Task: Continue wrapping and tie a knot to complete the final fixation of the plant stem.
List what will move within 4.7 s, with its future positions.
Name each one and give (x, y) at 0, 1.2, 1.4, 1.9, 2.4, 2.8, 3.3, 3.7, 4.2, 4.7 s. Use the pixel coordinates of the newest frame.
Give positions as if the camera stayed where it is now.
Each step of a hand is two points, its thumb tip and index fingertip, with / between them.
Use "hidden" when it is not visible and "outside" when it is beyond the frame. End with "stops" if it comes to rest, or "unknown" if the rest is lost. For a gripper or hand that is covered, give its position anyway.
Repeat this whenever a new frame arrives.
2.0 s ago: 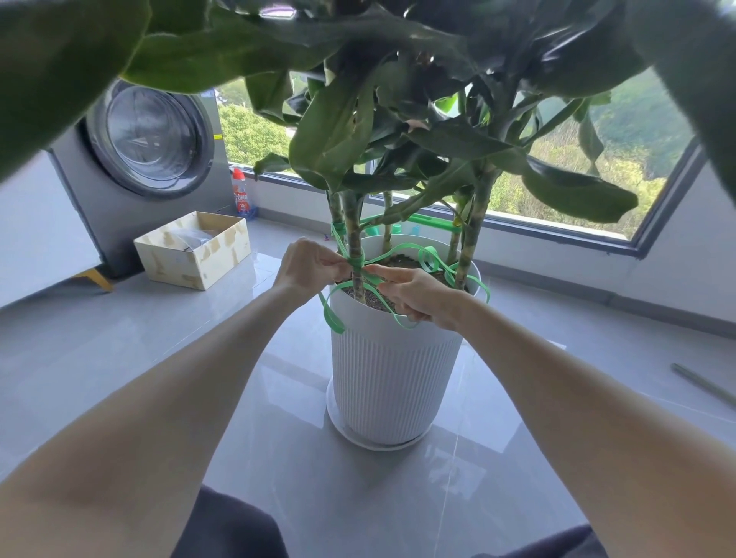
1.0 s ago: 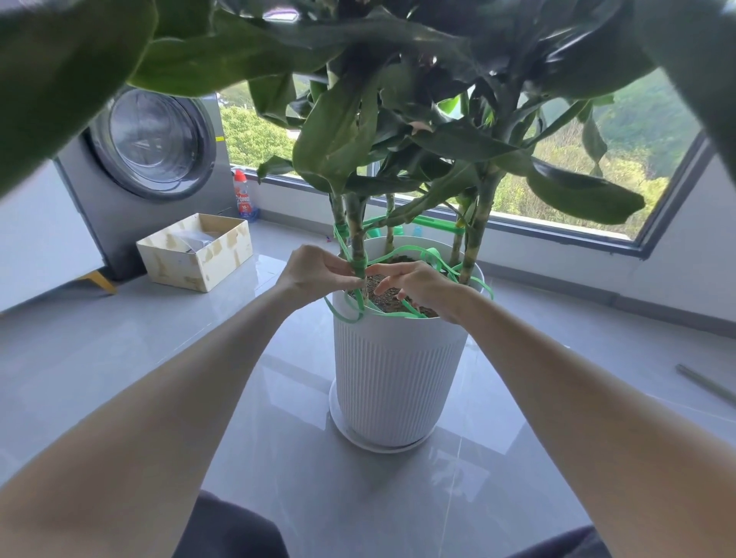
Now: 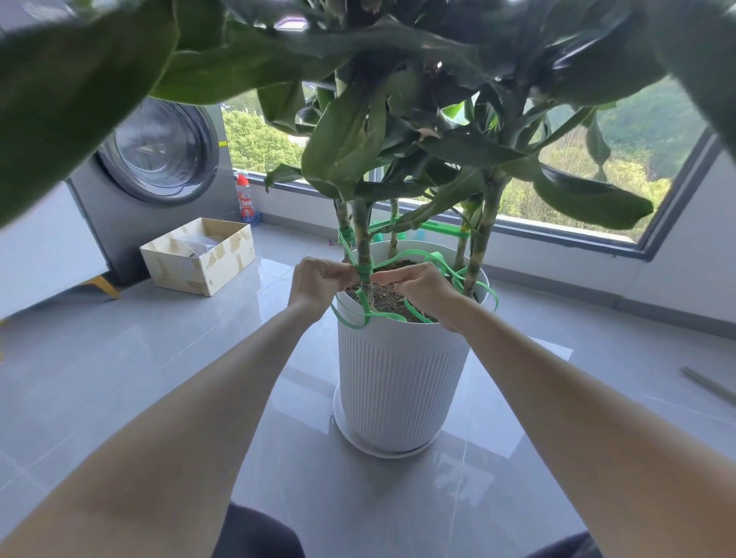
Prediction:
green plastic ribbon: (363, 295) (369, 302) (365, 300) (382, 329) (391, 309) (386, 355) (385, 344) (371, 346) (375, 315) (368, 316)
left hand: (354, 279)/(351, 266) (349, 280)/(335, 284) (349, 279)/(339, 294) (351, 286)/(345, 303) (350, 290)/(343, 304) (353, 296)/(336, 283) (389, 291)/(354, 313) (391, 309)/(381, 306) (372, 329)/(370, 325) (358, 331)/(353, 325)
right hand: (411, 289)/(378, 278) (389, 311)/(391, 310) (381, 311)/(388, 314) (392, 321)/(409, 357) (413, 334)/(421, 337) (465, 395)/(470, 392) (451, 340)/(447, 342) (456, 361)/(428, 349) (422, 309)/(380, 285) (401, 301)/(412, 302)

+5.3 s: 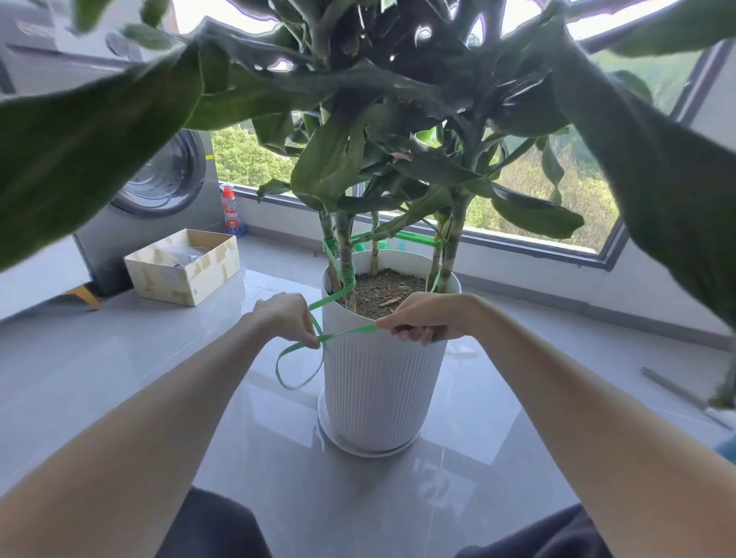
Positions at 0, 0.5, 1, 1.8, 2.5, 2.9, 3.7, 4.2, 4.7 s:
green plastic ribbon: (345, 333) (347, 338) (332, 331) (365, 300) (381, 308) (369, 311) (409, 303) (390, 294) (390, 295)
left hand: (322, 345)/(310, 337) (321, 344)/(310, 337) (308, 346)/(295, 333) (332, 341)/(323, 338) (364, 318)/(364, 322) (319, 321)/(319, 326) (399, 301)/(398, 311) (366, 289)/(369, 305) (357, 289)/(360, 308)
right hand: (376, 326)/(395, 334) (398, 342)/(415, 344) (384, 313)/(406, 322) (392, 302)/(408, 315) (404, 313)/(421, 325) (417, 316)/(417, 313) (420, 317)/(428, 285) (449, 328)/(451, 318) (434, 336)/(444, 326)

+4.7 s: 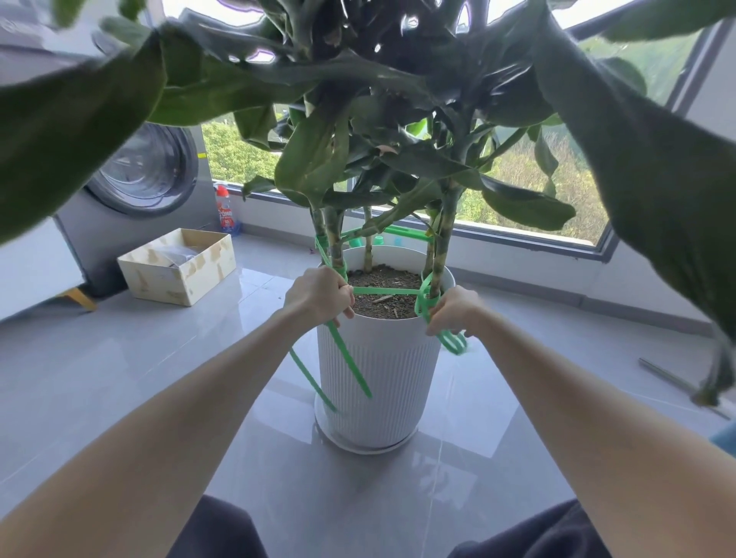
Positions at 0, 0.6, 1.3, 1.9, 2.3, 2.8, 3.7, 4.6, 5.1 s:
green plastic ribbon: (382, 291) (383, 287) (332, 299) (315, 329) (342, 283) (340, 279) (336, 291) (343, 273) (343, 273)
left hand: (348, 286)/(352, 305) (340, 279)/(344, 299) (319, 300)/(321, 315) (346, 294)/(333, 290) (347, 293)/(338, 294) (343, 292)/(338, 291) (340, 275)/(335, 276) (327, 278)/(327, 271) (333, 281)/(329, 274)
right hand: (428, 332)/(438, 322) (436, 298)/(442, 305) (426, 288)/(423, 280) (390, 277)/(378, 276) (361, 268)/(358, 267) (348, 272)/(351, 269) (346, 276)/(350, 274) (359, 272)/(356, 276) (360, 271)/(359, 267)

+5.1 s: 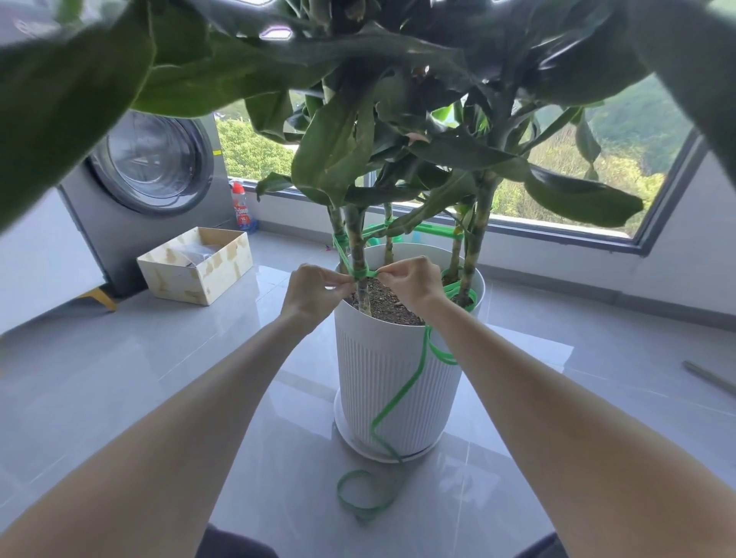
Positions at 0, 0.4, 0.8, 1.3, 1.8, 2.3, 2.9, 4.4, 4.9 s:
green plastic ribbon: (365, 275) (365, 275) (365, 274) (363, 274) (366, 276) (366, 278) (363, 275) (349, 267) (359, 276)
left hand: (354, 285)/(349, 276) (355, 280)/(348, 272) (359, 281)/(351, 272) (363, 282)/(354, 273) (361, 279)/(357, 277) (361, 280)/(358, 287) (359, 279)/(355, 292) (353, 288)/(353, 277) (346, 291)/(347, 277)
right hand: (382, 273)/(381, 268) (383, 273)/(382, 269) (379, 271)/(379, 268) (377, 271)/(372, 267) (381, 279)/(382, 283) (375, 283)/(376, 276) (377, 283)/(372, 273) (368, 270)/(356, 283) (371, 278)/(371, 272)

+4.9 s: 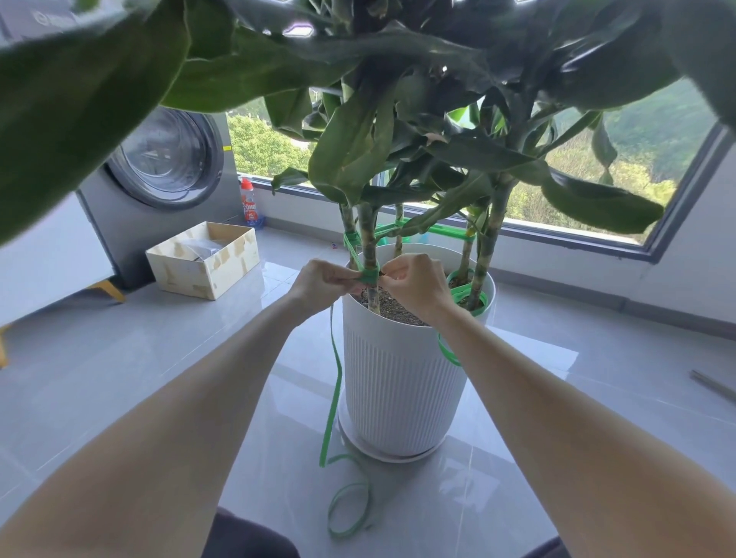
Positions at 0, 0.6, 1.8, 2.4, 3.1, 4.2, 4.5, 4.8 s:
green plastic ribbon: (370, 275) (368, 274) (371, 275) (371, 275) (373, 278) (398, 275) (412, 274) (430, 267)
left hand: (357, 290)/(357, 276) (359, 281)/(360, 273) (370, 267)/(353, 266) (373, 271)/(373, 272) (369, 288)/(379, 280) (369, 282)/(374, 275) stops
right hand: (382, 277)/(382, 271) (371, 279)/(371, 269) (403, 283)/(383, 274) (440, 275)/(412, 266) (441, 281)/(422, 271) (420, 273)/(430, 292) (449, 276)/(473, 295) (513, 248)/(526, 266)

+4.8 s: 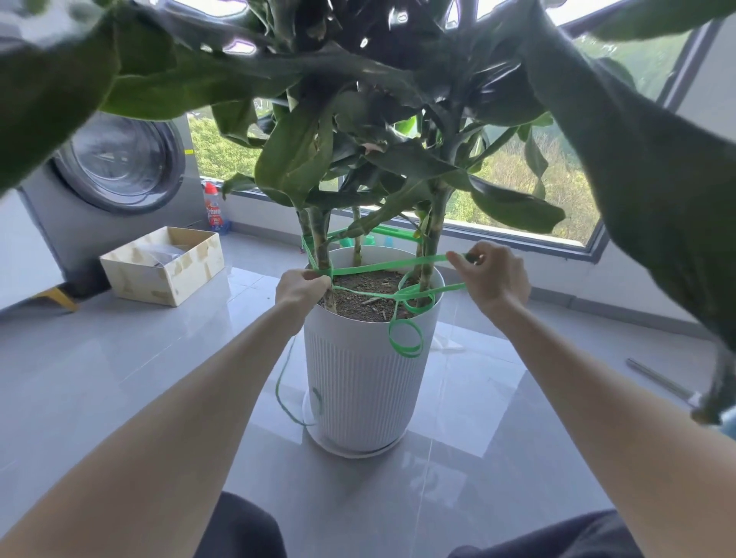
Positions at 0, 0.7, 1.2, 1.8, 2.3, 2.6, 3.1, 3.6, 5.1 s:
green plastic ribbon: (379, 267) (391, 282) (403, 285) (405, 275) (404, 287) (402, 294) (401, 269) (402, 264) (407, 267)
left hand: (326, 281)/(329, 279) (374, 275)/(384, 286) (373, 271)/(370, 271) (374, 270)/(370, 272) (378, 278)/(377, 274) (383, 274)/(378, 272) (396, 261)/(379, 267) (401, 261)/(383, 274) (393, 275)/(394, 287)
right hand: (452, 248)/(464, 264) (418, 289)/(410, 297) (432, 301)/(452, 318) (482, 270)/(484, 282) (421, 305)/(424, 306) (455, 279)/(445, 293) (430, 252)/(411, 272) (425, 262)/(418, 268) (458, 274)/(459, 270)

